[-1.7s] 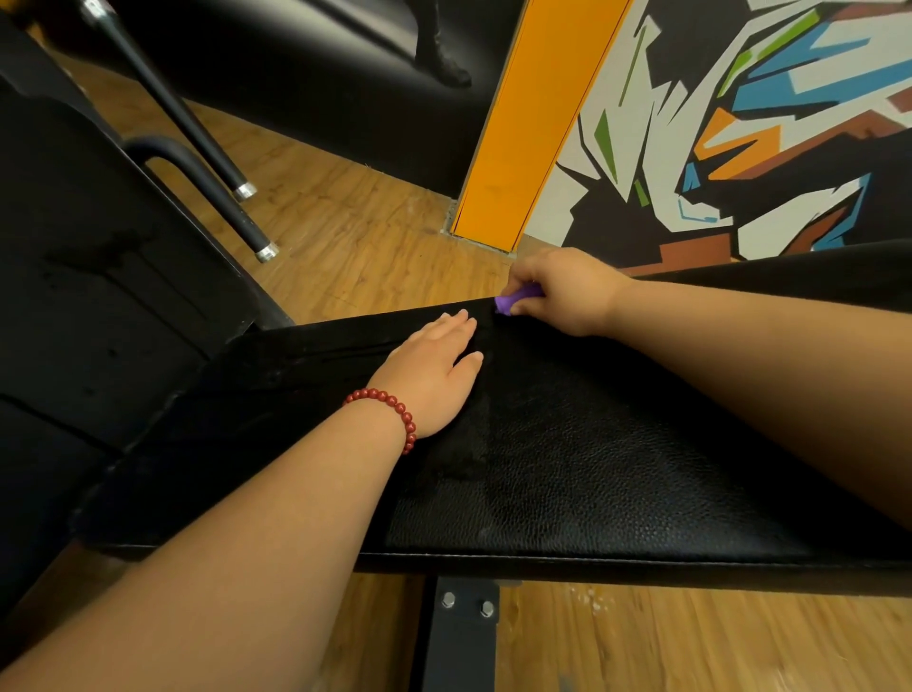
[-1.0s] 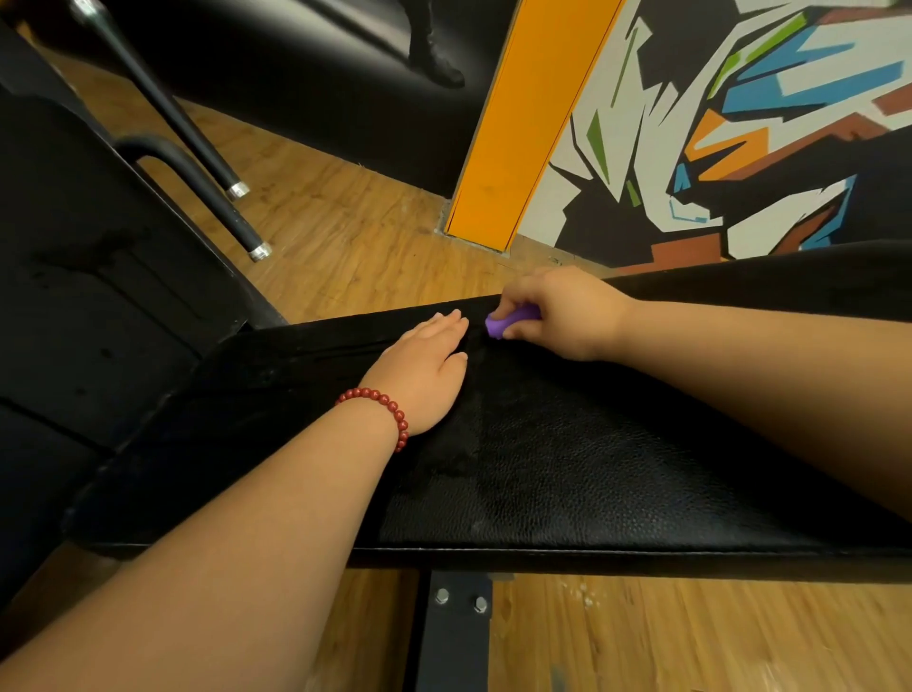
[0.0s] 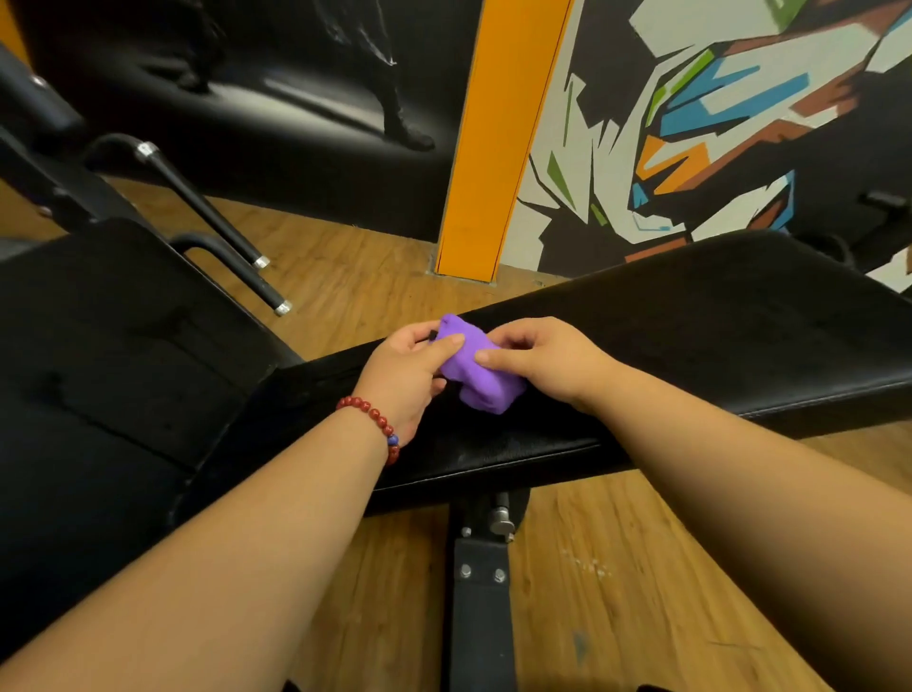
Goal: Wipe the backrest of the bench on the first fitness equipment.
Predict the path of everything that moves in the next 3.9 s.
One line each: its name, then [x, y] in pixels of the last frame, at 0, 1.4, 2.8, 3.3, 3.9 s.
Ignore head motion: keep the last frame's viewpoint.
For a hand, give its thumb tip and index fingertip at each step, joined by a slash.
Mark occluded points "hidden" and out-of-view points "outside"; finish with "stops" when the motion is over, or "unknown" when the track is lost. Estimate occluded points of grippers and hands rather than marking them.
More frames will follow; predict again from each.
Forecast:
purple cloth: [477, 365] [469, 395] [464, 415] [458, 407] [458, 390]
left hand: [458, 336]/[453, 327] [465, 391]/[461, 357] [462, 422]/[472, 387] [457, 413]/[469, 380] [453, 391]/[465, 364]
right hand: [473, 352]/[470, 357] [493, 389]/[474, 370] [491, 394]/[472, 371] [489, 400]/[471, 368] [490, 403]/[472, 350]

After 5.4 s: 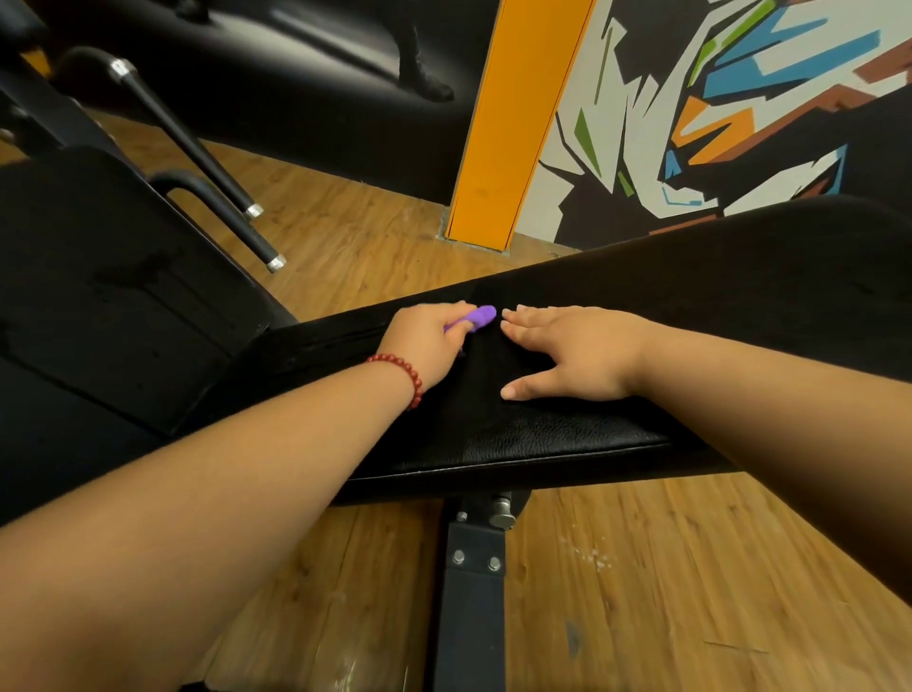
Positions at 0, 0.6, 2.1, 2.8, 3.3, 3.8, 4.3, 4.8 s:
purple cloth: [475, 318] [475, 325] [474, 292] [467, 288] [452, 292] [445, 300] [443, 322] [439, 341]
left hand: [468, 319]/[475, 298] [461, 325]/[470, 304] [468, 293]/[479, 279] [461, 285]/[469, 272] [445, 291]/[455, 275] [438, 297]/[449, 284] [435, 319]/[444, 300] [430, 342]/[439, 322]
right hand: [501, 388]/[494, 315] [502, 368]/[493, 304] [489, 348]/[486, 288] [486, 348]/[483, 289] [484, 348]/[478, 292] [482, 348]/[474, 294] [479, 347]/[469, 298] [479, 354]/[463, 324]

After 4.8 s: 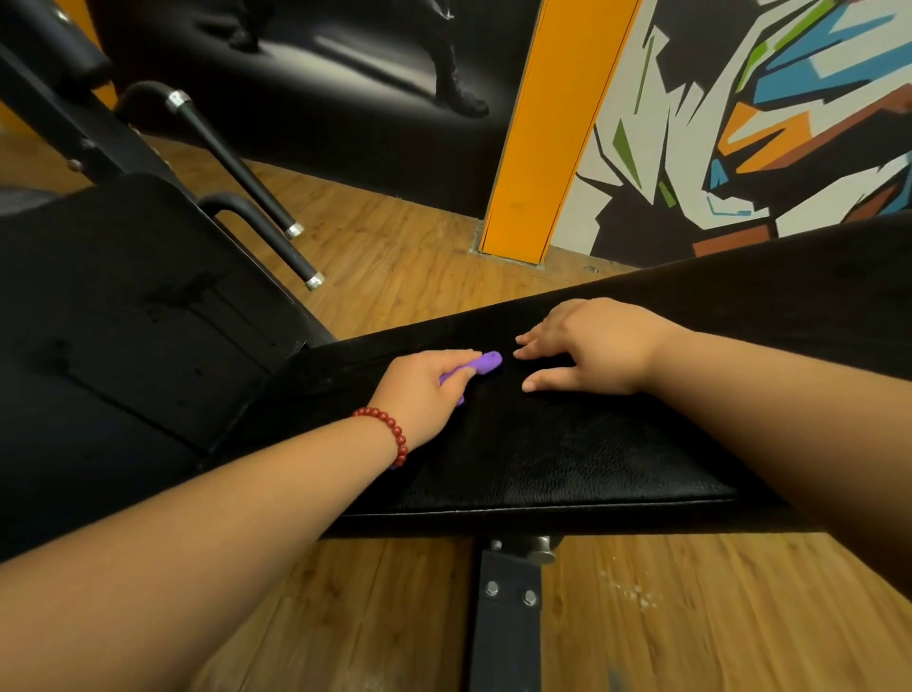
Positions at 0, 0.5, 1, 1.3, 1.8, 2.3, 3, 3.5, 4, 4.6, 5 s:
purple cloth: [477, 367] [477, 402] [486, 418] [477, 403] [471, 424] [454, 428] [410, 433] [405, 429] [401, 429] [403, 441] [419, 451]
left hand: [468, 368]/[477, 346] [467, 402]/[480, 378] [474, 415]/[486, 390] [463, 394]/[467, 369] [456, 425]/[462, 394] [444, 434]/[450, 398] [398, 432]/[406, 401] [393, 427]/[399, 396] [386, 429]/[396, 397] [387, 445]/[393, 407] [401, 454]/[408, 416]
right hand: [521, 384]/[502, 349] [535, 447]/[515, 374] [530, 445]/[513, 378] [530, 446]/[512, 378] [529, 491]/[508, 402] [510, 512]/[486, 408] [471, 524]/[454, 411] [469, 524]/[453, 411] [466, 522]/[452, 412] [466, 520]/[451, 411] [465, 519]/[438, 420]

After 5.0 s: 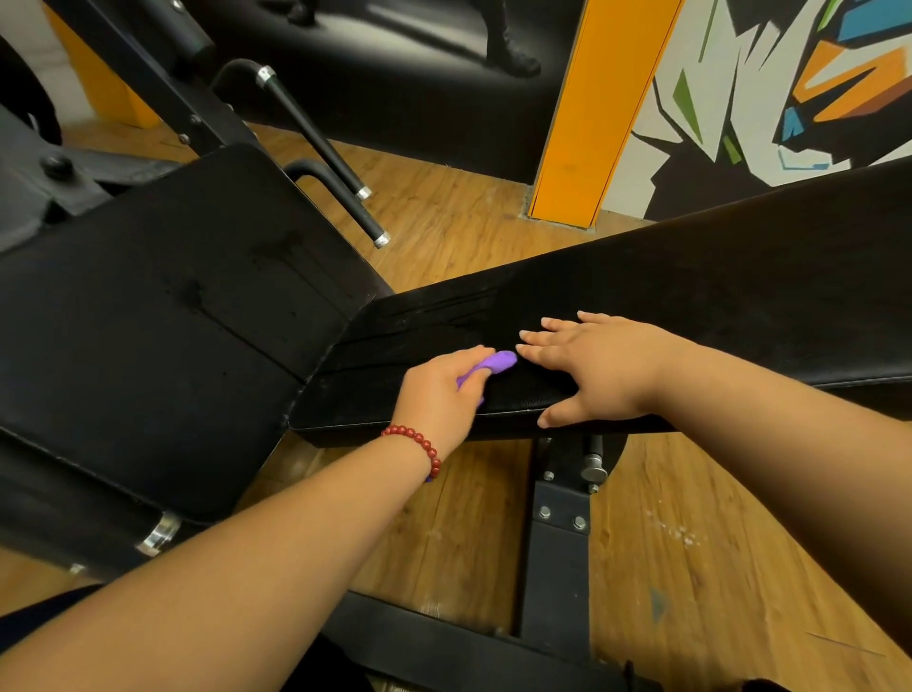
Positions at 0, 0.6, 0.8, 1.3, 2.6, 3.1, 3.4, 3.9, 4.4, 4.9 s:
purple cloth: [492, 365] [441, 360] [429, 360] [433, 368] [399, 363] [352, 373] [374, 376] [367, 378] [360, 377] [332, 375]
left hand: [478, 365]/[482, 337] [430, 362]/[430, 343] [417, 360]/[420, 344] [426, 366]/[427, 344] [389, 366]/[390, 347] [343, 374]/[351, 369] [371, 376]/[374, 357] [358, 378]/[361, 360] [349, 381]/[349, 360] [323, 376]/[329, 359]
right hand: [534, 413]/[508, 339] [485, 425]/[460, 346] [455, 420]/[438, 335] [445, 423]/[436, 344] [446, 425]/[422, 357] [387, 432]/[379, 362] stops

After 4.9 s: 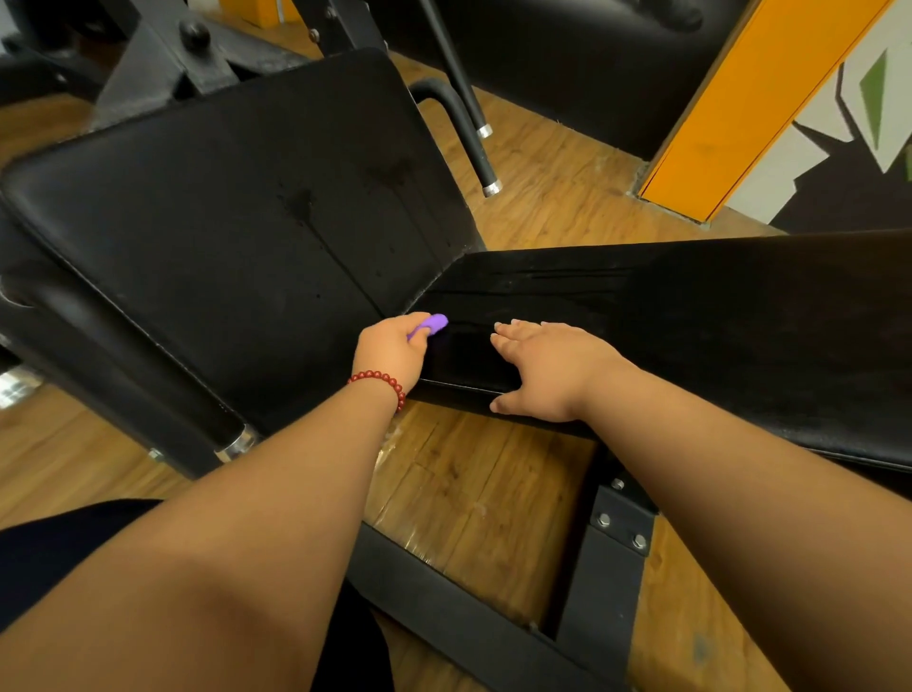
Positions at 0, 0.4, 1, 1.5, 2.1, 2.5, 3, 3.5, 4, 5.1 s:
purple cloth: [430, 325] [419, 325] [405, 321] [413, 321] [423, 316] [430, 311] [438, 314] [458, 320] [477, 323] [539, 332]
left hand: [423, 324]/[430, 307] [412, 324]/[419, 310] [395, 316]/[400, 309] [403, 315]/[411, 306] [416, 312]/[419, 302] [423, 309]/[426, 300] [437, 313]/[441, 304] [451, 317]/[459, 303] [469, 318]/[478, 306] [530, 329]/[539, 310]
right hand: [486, 399]/[483, 324] [484, 398]/[481, 324] [483, 397]/[480, 323] [484, 397]/[479, 324] [506, 388]/[500, 315] [505, 386]/[498, 316] [504, 387]/[499, 316] [504, 387]/[500, 317] [547, 376]/[540, 304] [570, 370]/[571, 297]

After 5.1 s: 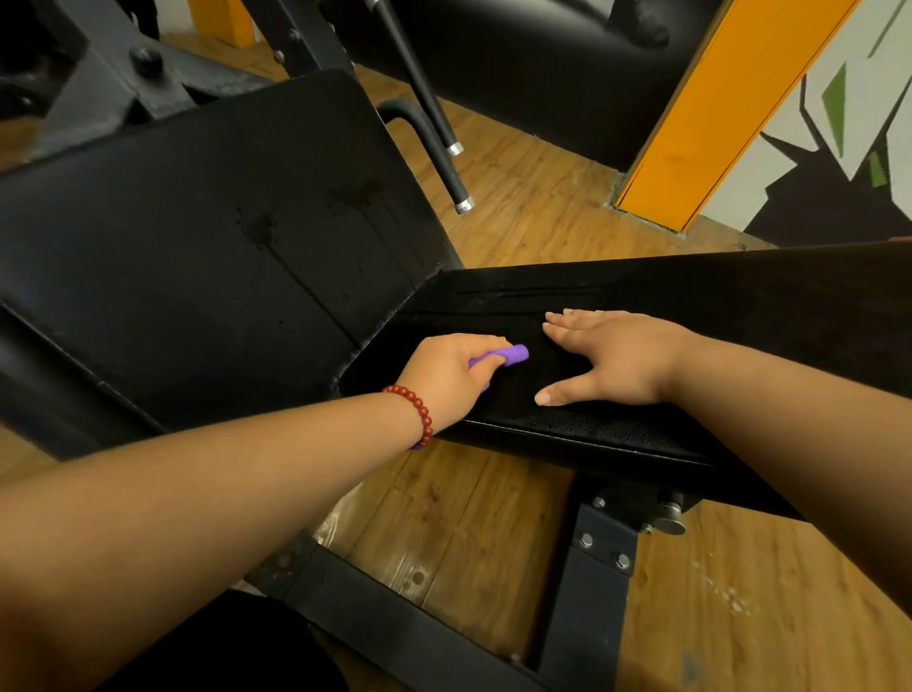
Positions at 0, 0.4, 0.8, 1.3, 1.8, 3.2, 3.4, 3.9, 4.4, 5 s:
purple cloth: [506, 355] [516, 345] [538, 328] [553, 320] [572, 320] [584, 305] [559, 292] [550, 297] [534, 303] [520, 310]
left hand: [496, 353]/[506, 332] [506, 340]/[516, 325] [525, 317]/[532, 307] [543, 309]/[546, 296] [565, 310]/[568, 295] [576, 299]/[580, 288] [552, 290]/[551, 290] [546, 295]/[547, 285] [532, 302]/[536, 293] [512, 306]/[515, 293]
right hand: [535, 396]/[538, 318] [538, 398]/[544, 320] [586, 404]/[580, 317] [581, 402]/[587, 311] [612, 384]/[616, 297] [608, 375]/[605, 295] [610, 376]/[604, 296] [603, 375]/[604, 295] [593, 375]/[590, 300] [546, 371]/[551, 302]

